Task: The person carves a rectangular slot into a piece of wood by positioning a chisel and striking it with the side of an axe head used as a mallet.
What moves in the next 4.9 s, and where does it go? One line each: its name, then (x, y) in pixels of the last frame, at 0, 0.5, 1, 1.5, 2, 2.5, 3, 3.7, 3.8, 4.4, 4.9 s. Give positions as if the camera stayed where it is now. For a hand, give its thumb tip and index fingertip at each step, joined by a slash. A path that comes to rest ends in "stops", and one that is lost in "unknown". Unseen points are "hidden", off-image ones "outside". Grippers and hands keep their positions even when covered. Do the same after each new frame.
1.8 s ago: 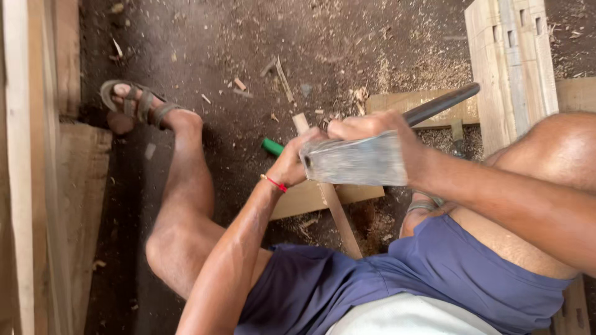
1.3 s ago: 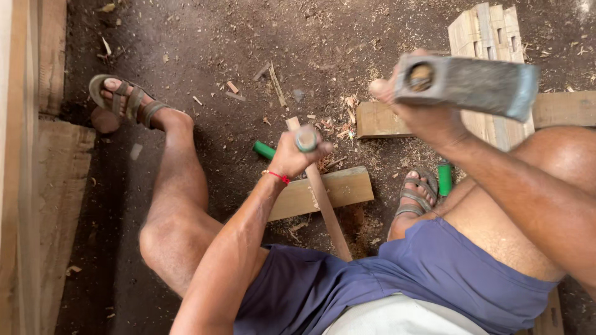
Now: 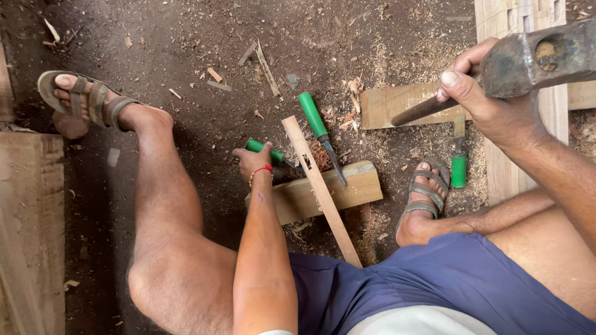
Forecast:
steel axe head with dark handle: (526, 67) (533, 55) (538, 46) (538, 40) (535, 40) (533, 43) (529, 45) (519, 53) (514, 55) (494, 75) (404, 128)
wide chisel with green handle: (277, 157) (288, 142) (305, 211) (293, 169) (322, 175) (321, 173) (320, 171) (327, 174) (328, 175) (323, 176) (323, 176)
left hand: (270, 144)/(246, 152) (271, 125)/(266, 114) (337, 135)/(323, 125) (335, 127)/(326, 93) (352, 162)/(353, 144) (348, 162)/(353, 139) (346, 162)/(352, 139) (351, 167)/(356, 143) (351, 168)/(356, 144) (342, 165)/(349, 142) (340, 168)/(349, 144)
right hand: (447, 80)/(462, 77) (447, 75)/(459, 73) (447, 72)/(456, 69) (457, 63)/(465, 59) (451, 67)/(458, 59) (449, 70)/(455, 62) (446, 72)/(453, 65) (432, 84)/(440, 78) (428, 87)/(438, 80) (409, 115)/(412, 106) (377, 146)/(365, 129)

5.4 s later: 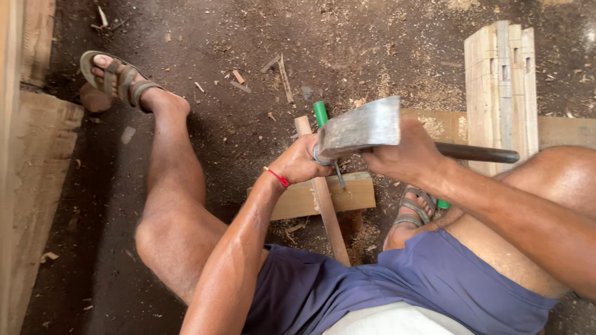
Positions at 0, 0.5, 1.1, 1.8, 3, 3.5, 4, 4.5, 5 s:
steel axe head with dark handle: (372, 132) (387, 136) (353, 150) (377, 162) (388, 109) (470, 79) (460, 79) (442, 79) (425, 87)
wide chisel with green handle: (319, 154) (318, 157) (315, 158) (311, 160) (319, 156) (318, 153) (320, 135) (321, 139) (322, 141)
left hand: (330, 172)/(343, 151) (326, 175)/(336, 156) (327, 176)/(335, 156) (335, 179)/(337, 159) (326, 166)/(330, 153) (329, 170)/(332, 159) (333, 150)/(333, 133) (332, 155)/(336, 135) (332, 158)/(335, 139)
right hand: (368, 146)/(356, 134) (362, 148)/(360, 141) (353, 159)/(349, 151) (349, 171)/(344, 154) (354, 140)/(351, 120) (390, 106)/(403, 97) (402, 101)/(416, 82) (385, 114)/(394, 95) (366, 127)/(380, 117)

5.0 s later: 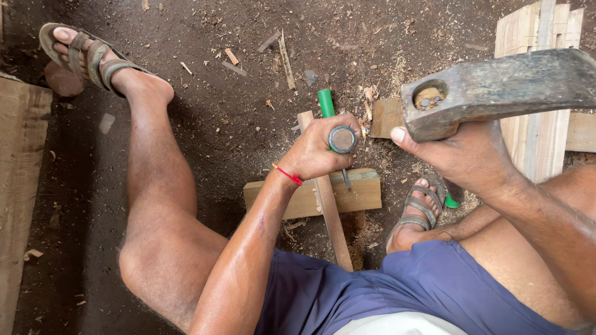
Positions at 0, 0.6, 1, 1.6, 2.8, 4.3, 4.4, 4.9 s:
steel axe head with dark handle: (475, 93) (441, 114) (384, 146) (396, 167) (468, 90) (447, 93) (442, 93) (384, 160)
wide chisel with green handle: (339, 142) (338, 149) (326, 148) hidden (294, 119) (342, 144) (341, 144) (327, 158)
left hand: (349, 161)/(354, 140) (347, 165)/(353, 147) (349, 167)/(355, 141) (346, 170)/(342, 160) (321, 144)/(321, 129) (350, 164)/(356, 143) (349, 164)/(355, 143) (348, 172)/(347, 158)
right hand: (396, 136)/(412, 124) (380, 146)/(381, 126) (360, 145)/(358, 130) (351, 173)/(361, 157) (388, 128)/(394, 107) (385, 137)/(392, 114) (382, 140)/(389, 117) (357, 166)/(371, 156)

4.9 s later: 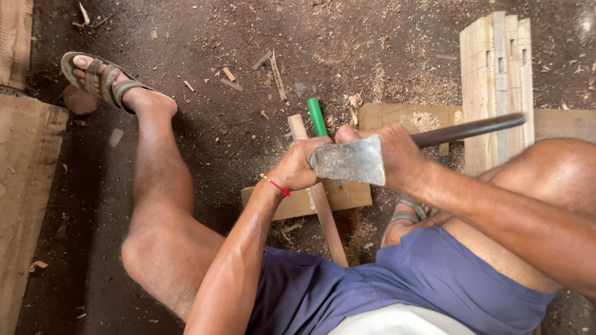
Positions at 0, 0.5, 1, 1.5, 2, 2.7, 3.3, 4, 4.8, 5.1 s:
steel axe head with dark handle: (363, 156) (373, 163) (426, 139) (419, 112) (460, 89) (357, 154) (395, 145) (485, 79) (480, 87) (481, 86)
wide chisel with green handle: (314, 160) (314, 156) (322, 158) (311, 143) (323, 147) (309, 159) (315, 155) (289, 163) (299, 173) (298, 172)
left hand: (335, 172)/(332, 159) (332, 169)/(332, 154) (330, 167)/(335, 154) (329, 153)/(328, 140) (334, 163)/(337, 147) (331, 175)/(333, 158) (335, 165)/(333, 149) (306, 167)/(287, 151) (311, 180)/(305, 174) (309, 182)/(305, 174)
right hand: (339, 164)/(351, 154) (336, 167)/(343, 158) (351, 134)/(366, 125) (363, 124)/(377, 113) (386, 113)/(398, 98) (334, 159)/(342, 147) (346, 141)/(350, 128) (419, 89)/(427, 86) (414, 99)/(426, 100) (415, 98)/(428, 100)

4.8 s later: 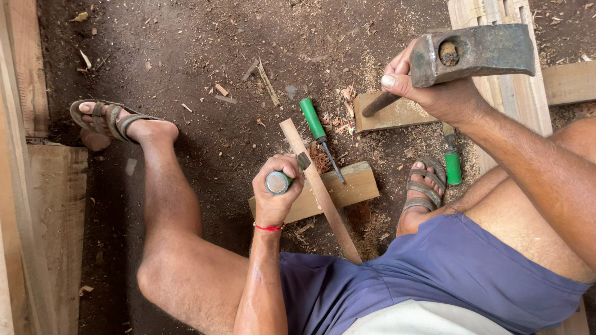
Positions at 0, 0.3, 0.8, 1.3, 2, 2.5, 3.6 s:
steel axe head with dark handle: (452, 58) (453, 57) (451, 58) (447, 59) (444, 63) (441, 67) (428, 87)
right hand: (385, 83)/(400, 82) (385, 82)/(401, 81) (384, 83)/(399, 82) (382, 85)/(397, 85) (377, 89)/(393, 87) (372, 94)/(389, 93) (357, 118)/(373, 113)

